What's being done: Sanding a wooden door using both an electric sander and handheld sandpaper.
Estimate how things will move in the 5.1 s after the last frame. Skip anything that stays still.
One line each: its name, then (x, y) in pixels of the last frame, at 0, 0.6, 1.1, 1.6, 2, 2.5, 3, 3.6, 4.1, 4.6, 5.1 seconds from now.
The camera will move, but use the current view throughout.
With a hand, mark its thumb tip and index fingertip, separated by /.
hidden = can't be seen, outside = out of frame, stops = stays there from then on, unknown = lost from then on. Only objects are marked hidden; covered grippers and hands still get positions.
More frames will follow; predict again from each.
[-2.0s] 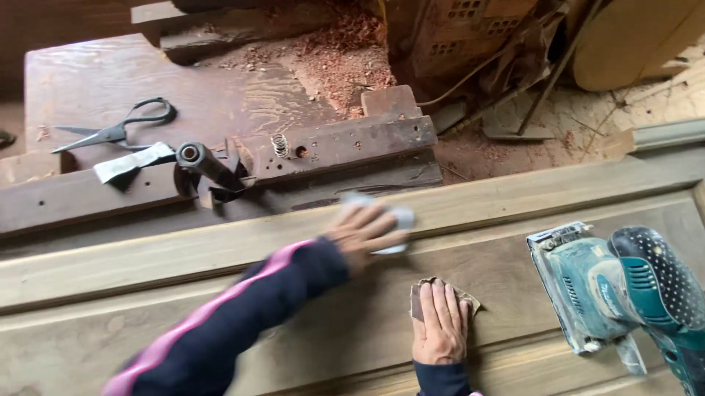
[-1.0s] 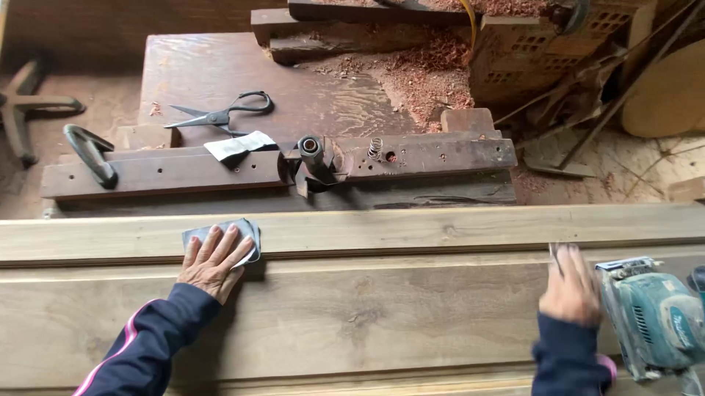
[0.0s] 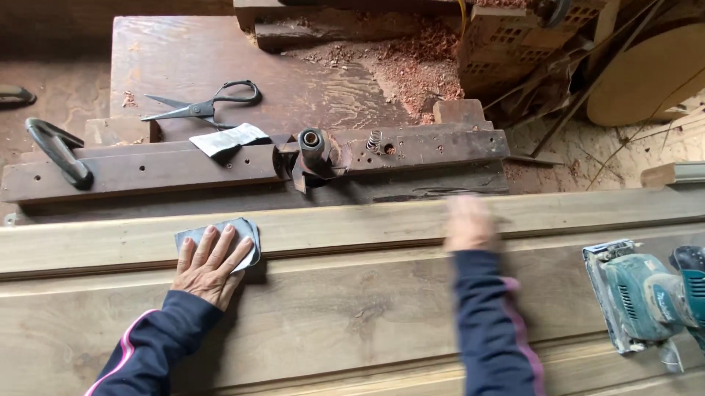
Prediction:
light blue folded sandpaper: (220, 243) (221, 240) (221, 240) (224, 241) (222, 239) (222, 239) (391, 219) (429, 213) outside (21, 262) (17, 259)
worn brown sandpaper piece: (469, 209) (519, 210) (541, 211) (517, 220) (492, 223) (524, 213) (523, 274) (552, 288) (451, 242) (228, 232) (273, 227)
left hand: (241, 275)/(248, 239) (240, 273)/(247, 238) (240, 271)/(246, 237) (242, 272)/(249, 238) (242, 270)/(248, 235) (241, 273)/(248, 237) (409, 248)/(424, 224) (432, 247)/(452, 222) outside (70, 281)/(54, 250) (69, 279)/(50, 248)
right hand: (452, 215)/(445, 209) (480, 211)/(477, 208) (503, 209)/(502, 207) (480, 220)/(474, 219) (454, 230)/(452, 224) (489, 213)/(491, 204) (492, 273)/(500, 257) (526, 288)/(534, 274) (438, 239)/(449, 244) (222, 241)/(217, 229) (261, 238)/(256, 221)

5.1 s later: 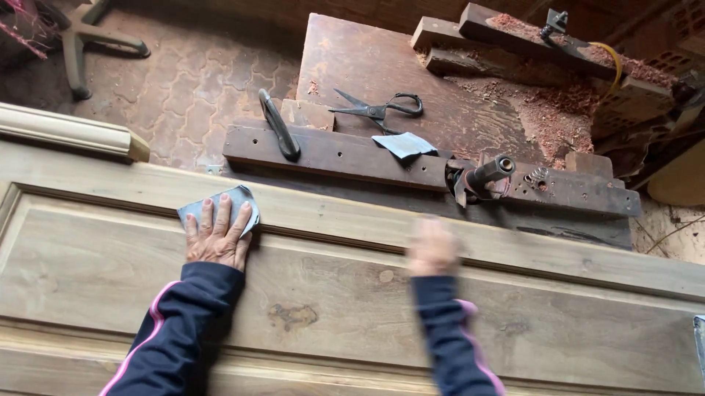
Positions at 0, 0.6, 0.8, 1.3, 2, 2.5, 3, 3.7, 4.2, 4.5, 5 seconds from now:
light blue folded sandpaper: (220, 210) (221, 210) (222, 208) (219, 207) (220, 212) (219, 212) (203, 214) (201, 212) stops
worn brown sandpaper piece: (434, 231) (448, 231) (410, 219) (454, 231) (585, 269) (393, 230) (278, 222) (441, 236) (442, 236) (329, 219) (405, 219)
left hand: (250, 237)/(247, 206) (250, 237)/(248, 206) (247, 236)/(247, 205) (246, 237)/(246, 205) (247, 239)/(244, 208) (239, 238)/(241, 208) (223, 243)/(229, 210) stops
right hand: (417, 238)/(419, 223) (435, 239)/(437, 223) (410, 228)/(407, 211) (459, 243)/(462, 224) (553, 256)/(553, 246) (381, 237)/(378, 220) (275, 236)/(264, 221) (411, 233)/(407, 229) (428, 237)/(421, 230) (340, 225)/(334, 215) (386, 219)/(384, 225)

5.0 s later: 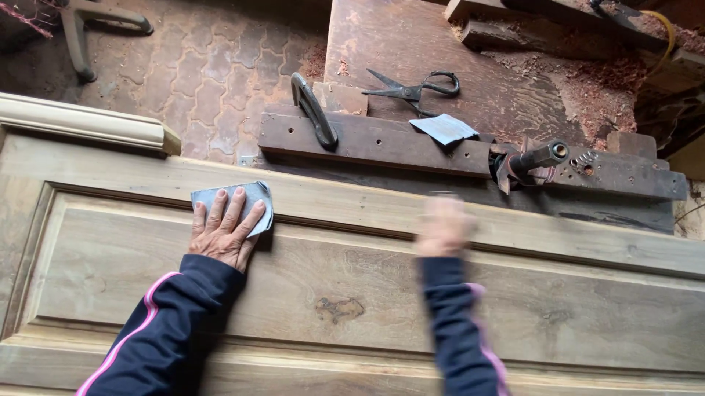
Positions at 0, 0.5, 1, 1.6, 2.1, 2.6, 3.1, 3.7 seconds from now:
light blue folded sandpaper: (233, 208) (230, 210) (242, 200) (587, 240) (478, 243) (446, 269) stops
worn brown sandpaper piece: (445, 209) (482, 222) (576, 267) (597, 310) outside (555, 238) (540, 236) (609, 235)
left hand: (256, 239)/(261, 204) (255, 239)/(258, 204) (267, 228)/(265, 195) (596, 272)/(616, 245) (478, 269)/(495, 243) (452, 300)/(467, 269) stops
right hand: (425, 209)/(423, 214) (465, 225)/(465, 215) (560, 264)/(557, 258) (564, 308)/(576, 291) outside (545, 249)/(542, 235) (535, 246)/(543, 228) (573, 237)/(573, 230)

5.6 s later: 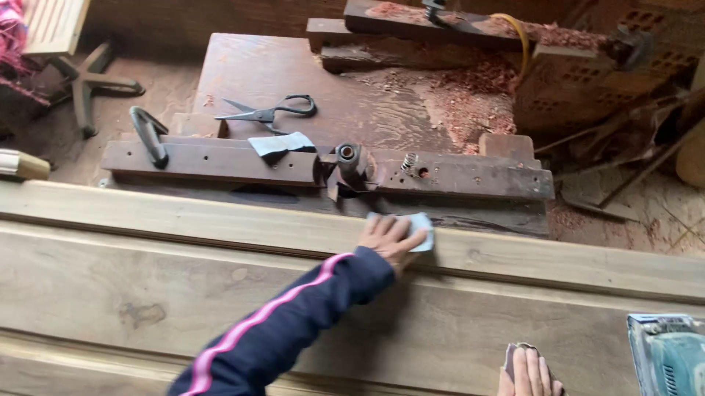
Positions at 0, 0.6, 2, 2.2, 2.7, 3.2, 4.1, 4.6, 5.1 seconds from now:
light blue folded sandpaper: (402, 232) (448, 237) (247, 295) (247, 295) (257, 310) (266, 313) (267, 310) (258, 306) (227, 276)
worn brown sandpaper piece: (527, 362) (531, 369) (475, 265) (389, 253) (448, 264) (449, 264) (437, 258) (485, 269) (416, 261)
left hand: (418, 255)/(425, 232) (460, 265)/(477, 244) (261, 321)/(266, 291) (263, 323)/(268, 294) (285, 329)/(279, 299) (295, 332)/(289, 302) (295, 333)/(288, 301) (286, 323)/(281, 293) (246, 288)/(239, 263)
right hand: (506, 369)/(521, 356) (501, 365)/(522, 350) (469, 280)/(458, 259) (382, 264)/(366, 249) (442, 279)/(426, 262) (453, 279)/(430, 270) (446, 274)/(422, 267) (479, 284)/(469, 266) (405, 268)/(393, 261)

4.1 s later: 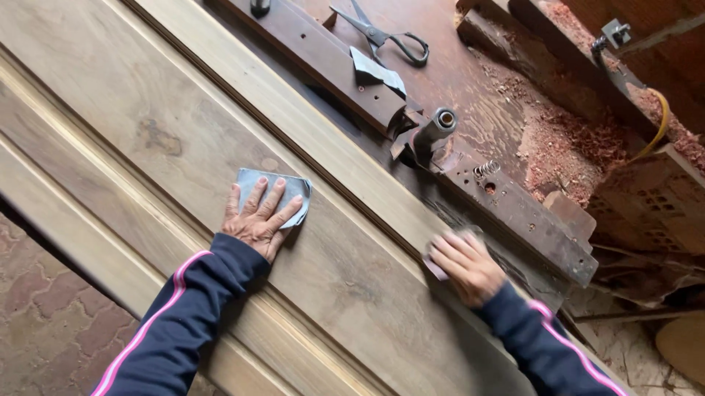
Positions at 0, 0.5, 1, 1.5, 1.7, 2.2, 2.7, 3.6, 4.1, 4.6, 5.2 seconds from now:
light blue folded sandpaper: (274, 197) (269, 189) (257, 144) (460, 265) (472, 279) (571, 344) (525, 310) (342, 214) stops
worn brown sandpaper piece: (452, 252) (488, 289) (432, 243) (473, 393) (473, 393) (472, 394) (471, 395) (556, 351) (561, 352) (566, 350) (513, 297)
left hand: (285, 233)/(298, 201) (282, 220)/(295, 191) (266, 167)/(276, 140) (459, 302)/(484, 287) (460, 309)/(488, 300) (554, 365)/(585, 356) (503, 338)/(545, 337) (337, 248)/(360, 228) stops
right hand: (449, 271)/(434, 251) (472, 298)/(475, 277) (417, 243)/(411, 229) (448, 391)/(466, 378) (447, 390)/(468, 374) outside/(467, 382) outside/(470, 381) (533, 329)/(524, 328) (555, 325)/(550, 329) (556, 330)/(548, 329) (505, 289)/(502, 289)

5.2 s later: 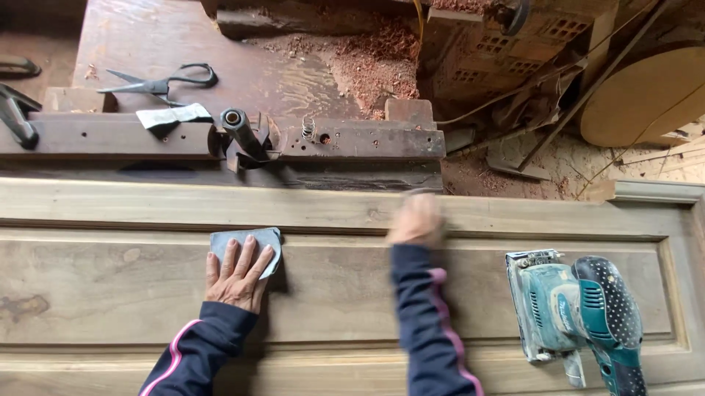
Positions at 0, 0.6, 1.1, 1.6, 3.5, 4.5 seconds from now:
light blue folded sandpaper: (247, 253) (247, 248) (247, 250) (244, 244) (85, 225) outside
worn brown sandpaper piece: (421, 206) (372, 220) (405, 217) (442, 195) hidden (21, 204)
left hand: (266, 278)/(268, 248) (265, 275)/(269, 246) (266, 274)/(268, 246) (264, 270)/(266, 240) (107, 240)/(98, 214) outside
right hand: (412, 204)/(410, 206) (349, 228)/(357, 212) (381, 218)/(394, 208) (434, 198)/(438, 198) (291, 346)/(284, 326) (19, 220)/outside

